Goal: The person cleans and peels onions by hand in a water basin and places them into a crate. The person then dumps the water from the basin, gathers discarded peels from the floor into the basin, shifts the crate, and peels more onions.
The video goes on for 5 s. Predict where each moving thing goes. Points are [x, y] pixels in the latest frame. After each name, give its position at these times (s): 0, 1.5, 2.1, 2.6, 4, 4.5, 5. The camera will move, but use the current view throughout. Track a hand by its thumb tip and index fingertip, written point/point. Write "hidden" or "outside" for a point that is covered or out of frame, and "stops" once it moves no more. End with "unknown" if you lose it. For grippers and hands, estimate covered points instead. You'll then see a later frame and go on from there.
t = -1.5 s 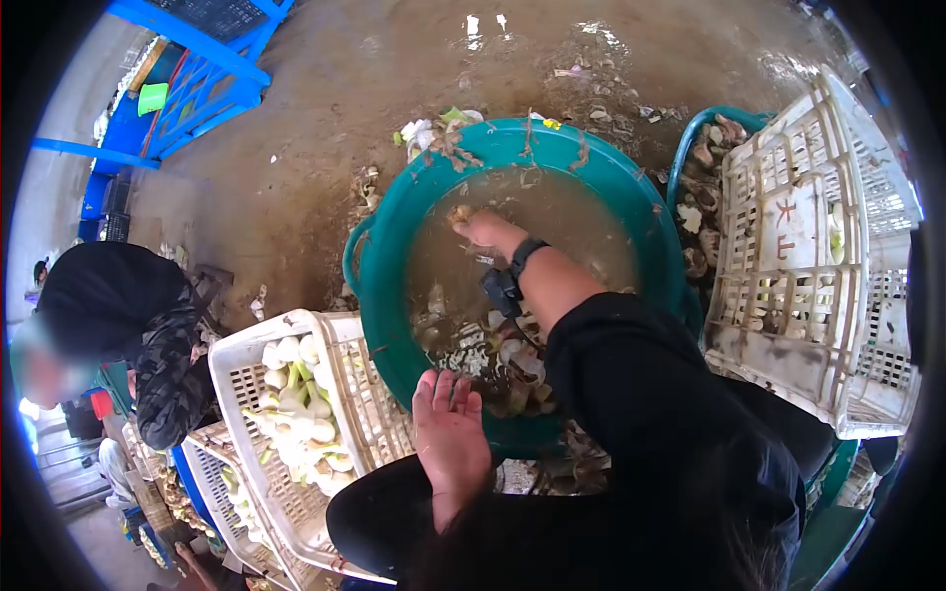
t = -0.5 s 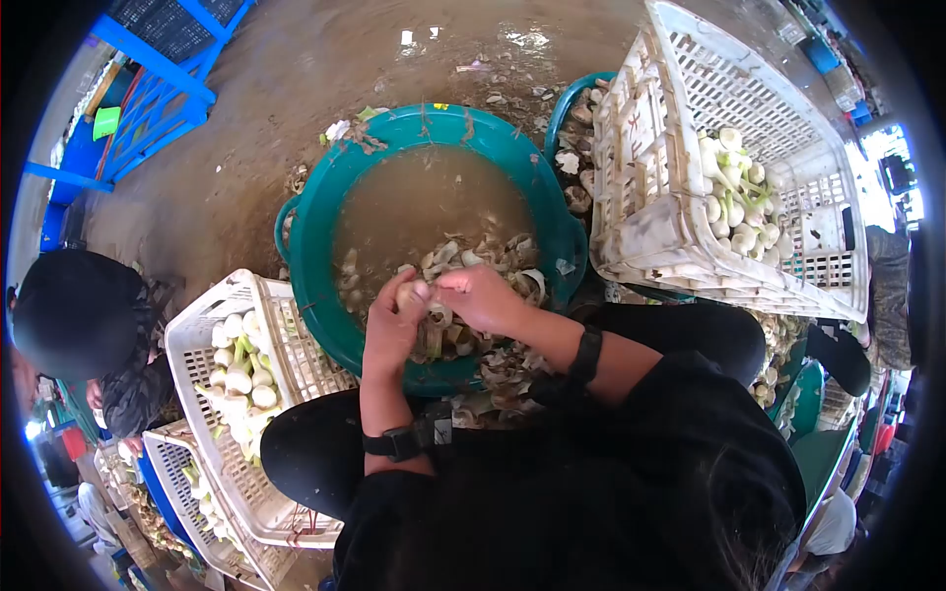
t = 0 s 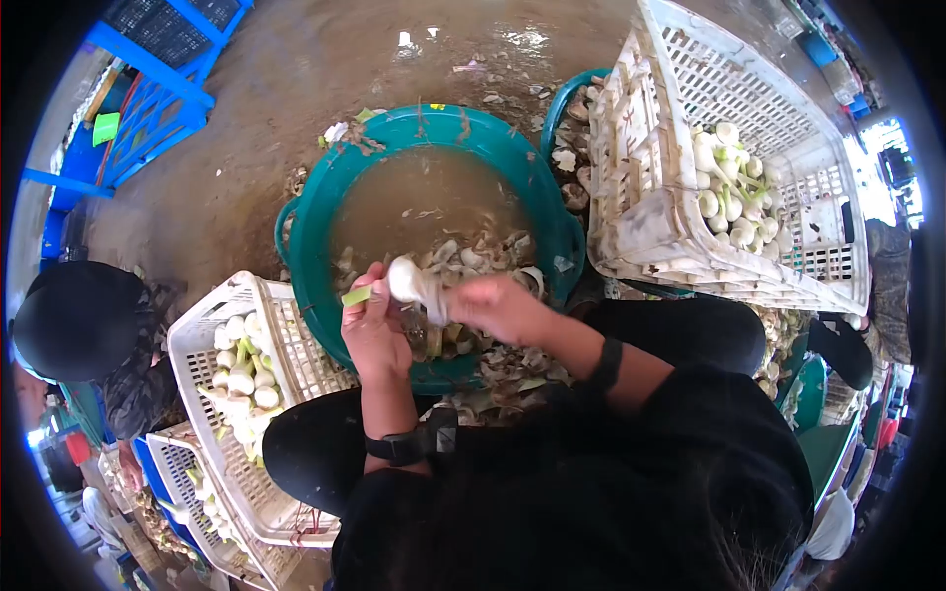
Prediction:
small white onion: hidden hidden hidden hidden [549, 349] [566, 360] [570, 350]
clump of wet onion peels: [473, 288] [443, 290] [481, 343] [557, 365] [571, 404] hidden hidden
left hand: [389, 282]/[386, 272] [376, 228]/[352, 244] [472, 304]/[481, 313] [562, 372]/[571, 344] [545, 326]/[557, 329] [574, 331]/[573, 345] [581, 352]/[575, 324]
right hand: [450, 301]/[442, 303] [459, 221]/[482, 212] [488, 324]/[483, 320] [589, 369]/[579, 342] [601, 366]/[602, 359] [577, 382]/[586, 376] [586, 357]/[580, 365]

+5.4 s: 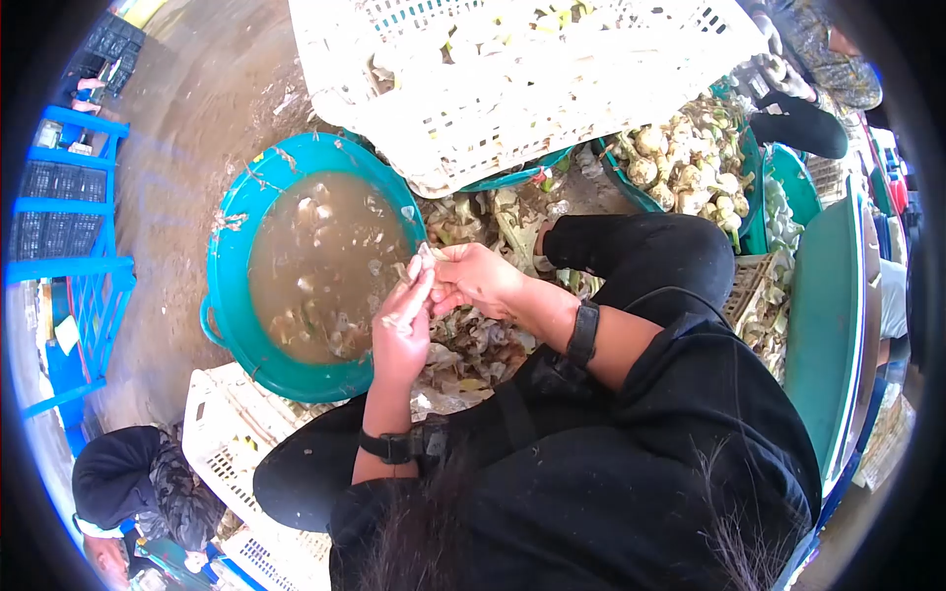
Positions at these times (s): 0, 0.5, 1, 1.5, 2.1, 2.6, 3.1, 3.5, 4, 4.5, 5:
small white onion: [423, 270] [418, 294] [402, 295] [389, 293] [403, 321] [406, 285] hidden hidden hidden hidden hidden
left hand: [418, 295]/[410, 261] [430, 307]/[422, 271] [419, 300]/[396, 274] [366, 291]/[383, 272] [383, 298]/[404, 295] [353, 288]/[367, 277] [259, 275]/[268, 282] [282, 287]/[281, 300] [369, 313]/[376, 318] [446, 345]/[446, 332] [350, 307]/[349, 296]
right hand: [430, 261]/[425, 272] [465, 218]/[450, 234] [433, 292]/[437, 287] [420, 276]/[405, 251] [425, 311]/[423, 304] [416, 256]/[402, 267] [353, 245]/[364, 237] [287, 217]/[309, 201] [367, 314]/[367, 312] [440, 334]/[440, 331] [400, 260]/[398, 253]

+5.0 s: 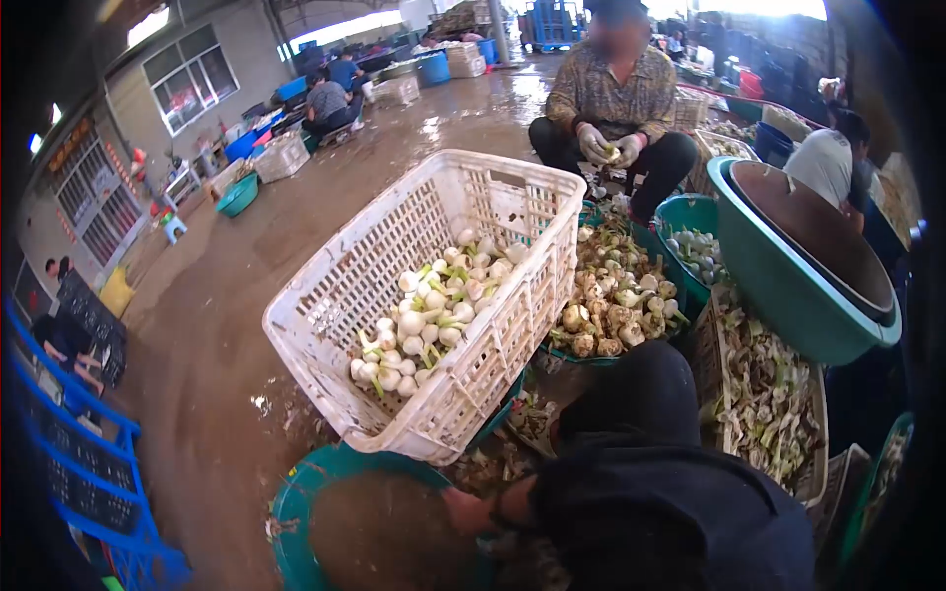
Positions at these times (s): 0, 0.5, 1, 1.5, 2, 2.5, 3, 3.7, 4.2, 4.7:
teal plastic basin with handles: [381, 529] [381, 529] [381, 529] [381, 529] [373, 548] [368, 539] [361, 542] [274, 510] [202, 499] [261, 347]
left hand: [424, 566]/[419, 558] [469, 513]/[460, 502] [498, 518]/[488, 505] [508, 537]/[496, 526] outside outside outside [360, 565]/[365, 582] [202, 581]/[202, 577] [284, 578]/outside
right hand: [448, 515]/[443, 511] [500, 553]/[488, 547] [506, 557]/[493, 551] [463, 509]/[471, 506] [465, 526]/[473, 517] [483, 569]/[499, 577] [472, 578]/[484, 585] outside [306, 509]/[299, 504] [273, 371]/[277, 373]

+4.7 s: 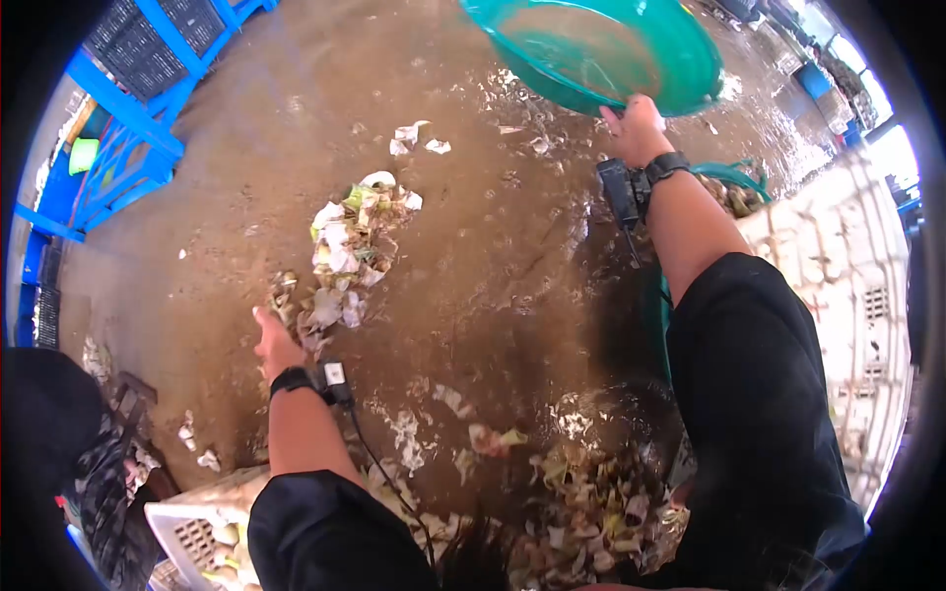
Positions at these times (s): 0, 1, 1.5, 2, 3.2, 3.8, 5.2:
teal plastic basin with handles: [591, 44] [631, 68] [447, 85] [468, 320] [424, 107] [273, 279] [547, 411]
small pile of white and green peels: [349, 248] [349, 248] [376, 227] hidden hidden hidden hidden
large heap of onion peels: [591, 517] [591, 517] [591, 517] [591, 517] [591, 517] [591, 517] [555, 497]
left hand: [280, 300]/[264, 316] [294, 278]/[263, 301] [363, 230]/[342, 223] [507, 465]/[489, 451] [274, 414]/[271, 431] [366, 406]/[368, 404] [533, 523]/[515, 517]
right hand: [631, 89]/[621, 94] [576, 78]/[588, 81] [435, 141]/[450, 136] [562, 481]/[561, 476] [349, 152]/[367, 145] [369, 345]/[364, 341] [647, 502]/[630, 502]

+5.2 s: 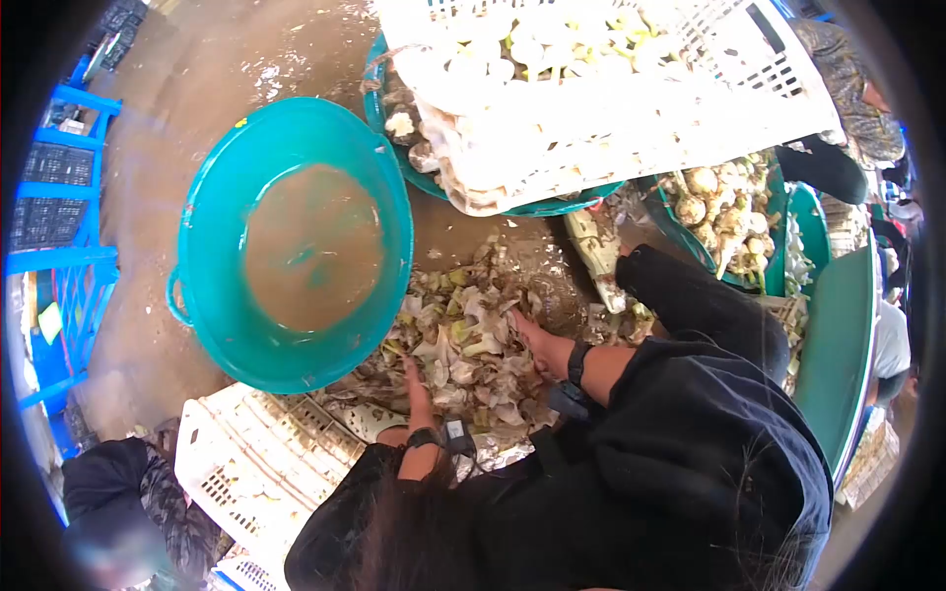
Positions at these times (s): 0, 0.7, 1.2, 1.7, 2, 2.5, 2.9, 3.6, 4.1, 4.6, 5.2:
large heap of onion peels: [466, 340] [283, 290] [308, 241] stops
bunch of onion peels: hidden hidden [468, 357] [468, 357] [459, 332] [445, 364] [427, 376] [247, 289] hidden hidden hidden
left hand: [408, 358]/[412, 364] [209, 359]/[223, 336] [352, 380]/[341, 380] [376, 350]/[371, 344] [422, 320]/[410, 311] [455, 402]/[434, 400] [439, 380]/[456, 371] [199, 360]/[220, 305] [452, 400]/[439, 408] [413, 325]/[386, 323] [488, 376]/[519, 371]
right hand: [509, 305]/[520, 316] [371, 234]/[341, 263] [603, 276]/[604, 283] [604, 242]/[615, 253] [523, 336]/[533, 344] [403, 290]/[402, 260] [442, 370]/[451, 340] [304, 195]/[281, 218] [482, 304]/[489, 272] [497, 288]/[506, 262] [524, 374]/[544, 370]

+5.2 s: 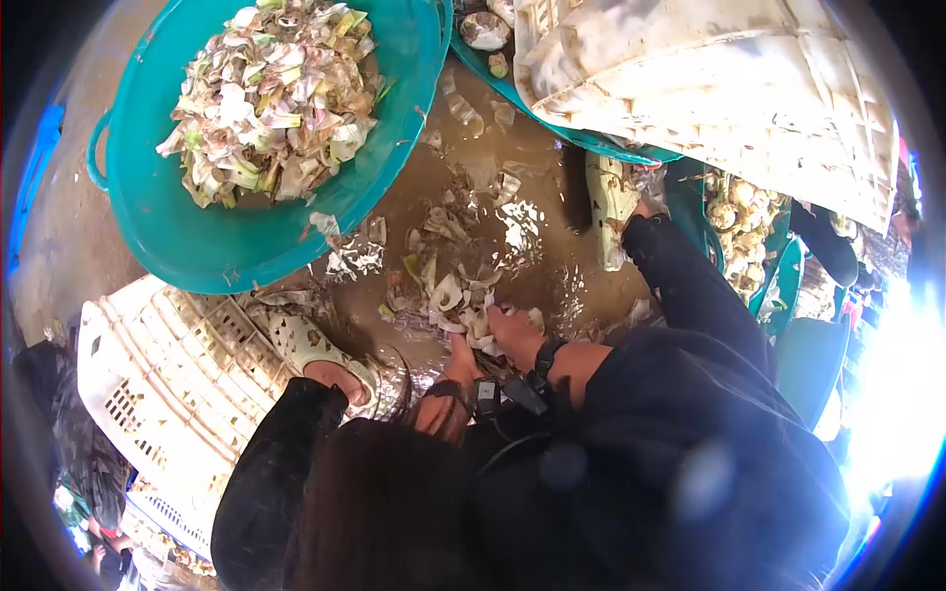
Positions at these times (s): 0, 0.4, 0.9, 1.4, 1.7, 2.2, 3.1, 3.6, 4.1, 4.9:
white plastic crate of peeled onions: [709, 92] [709, 92] [709, 92] [709, 92] [761, 46] [793, 57] outside outside outside hidden
brown-skinned onion: hidden hidden hidden hidden hidden hidden [793, 123] [793, 123] [786, 152] [861, 314]
handful of onion peels: [461, 303] [456, 285] [401, 146] hidden hidden hidden hidden hidden hidden hidden
left hand: [456, 311]/[489, 312] [440, 279]/[472, 271] [221, 200]/[186, 137] unknown
right hand: [492, 316]/[511, 316] [459, 269]/[439, 279] [312, 77]/[311, 86] [798, 224]/[766, 201] [807, 186]/[780, 148] [842, 184]/[793, 133] [799, 75]/[763, 61] [647, 105]/[669, 92] [707, 131]/[697, 127] [737, 244]/[729, 241]

